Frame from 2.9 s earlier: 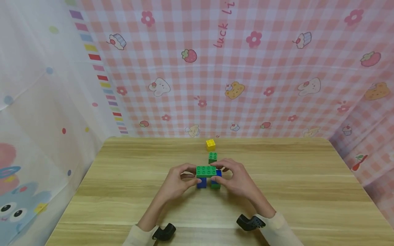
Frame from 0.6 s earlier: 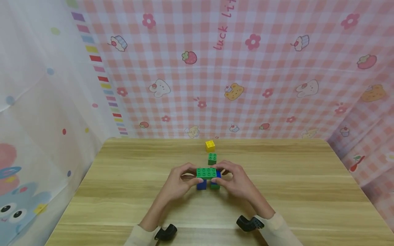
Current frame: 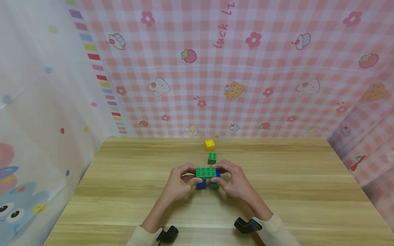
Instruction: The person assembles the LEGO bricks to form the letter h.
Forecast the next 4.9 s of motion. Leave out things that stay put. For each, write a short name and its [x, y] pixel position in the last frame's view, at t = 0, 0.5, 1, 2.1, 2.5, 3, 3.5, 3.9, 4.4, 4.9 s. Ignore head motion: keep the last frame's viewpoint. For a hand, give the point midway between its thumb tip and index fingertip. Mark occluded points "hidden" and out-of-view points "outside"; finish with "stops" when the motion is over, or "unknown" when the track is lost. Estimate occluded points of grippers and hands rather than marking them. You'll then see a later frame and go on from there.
right hand: [209, 171] [209, 172] [209, 171] [211, 166] [215, 160] [215, 155] [212, 154] stops

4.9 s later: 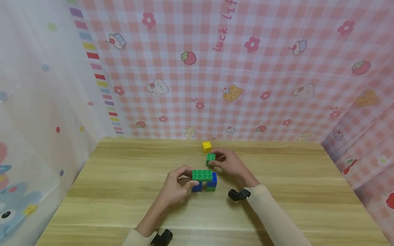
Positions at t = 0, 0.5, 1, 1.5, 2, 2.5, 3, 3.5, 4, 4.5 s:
small green 2x2 brick: [211, 159] [211, 161] [213, 159] [212, 159] [206, 162] [199, 166] [197, 169] stops
right hand: [207, 158] [208, 158] [208, 157] [209, 156] [202, 159] [195, 163] [193, 166] stops

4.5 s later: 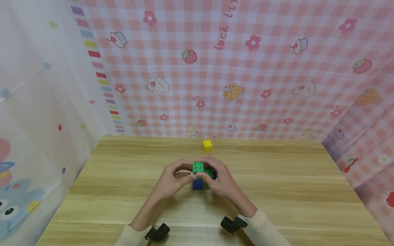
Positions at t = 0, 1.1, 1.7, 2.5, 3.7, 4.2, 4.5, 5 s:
right hand: [195, 166] [197, 165] [208, 156] [214, 149] [211, 144] [206, 142] [206, 143] [207, 145]

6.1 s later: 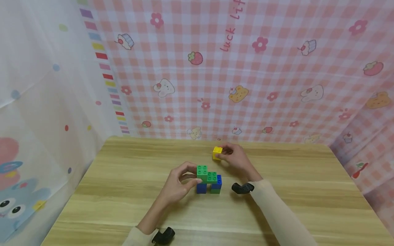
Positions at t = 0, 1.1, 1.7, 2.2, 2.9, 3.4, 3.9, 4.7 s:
yellow 2x2 brick: [217, 153] [216, 155] [214, 157] [213, 157] [209, 160] [202, 163] stops
right hand: [215, 151] [214, 153] [212, 155] [211, 156] [207, 157] [200, 160] stops

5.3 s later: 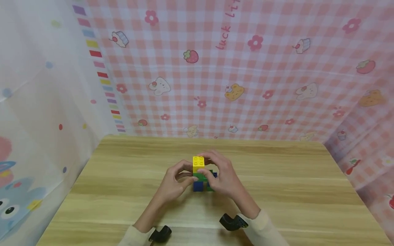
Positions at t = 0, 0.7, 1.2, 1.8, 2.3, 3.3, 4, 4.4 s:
small green 2x2 brick: [198, 175] [198, 175] [198, 175] [198, 175] [200, 176] [202, 173] [202, 168] [201, 166]
yellow 2x2 brick: [198, 164] [198, 164] [198, 164] [199, 164] [201, 165] [203, 161] [202, 155] [201, 154]
blue-on-green brick stack: [212, 183] [212, 180] [212, 183] [213, 183] [214, 184] [217, 188] stops
right hand: [196, 161] [195, 161] [199, 164] [210, 172] [212, 174] stops

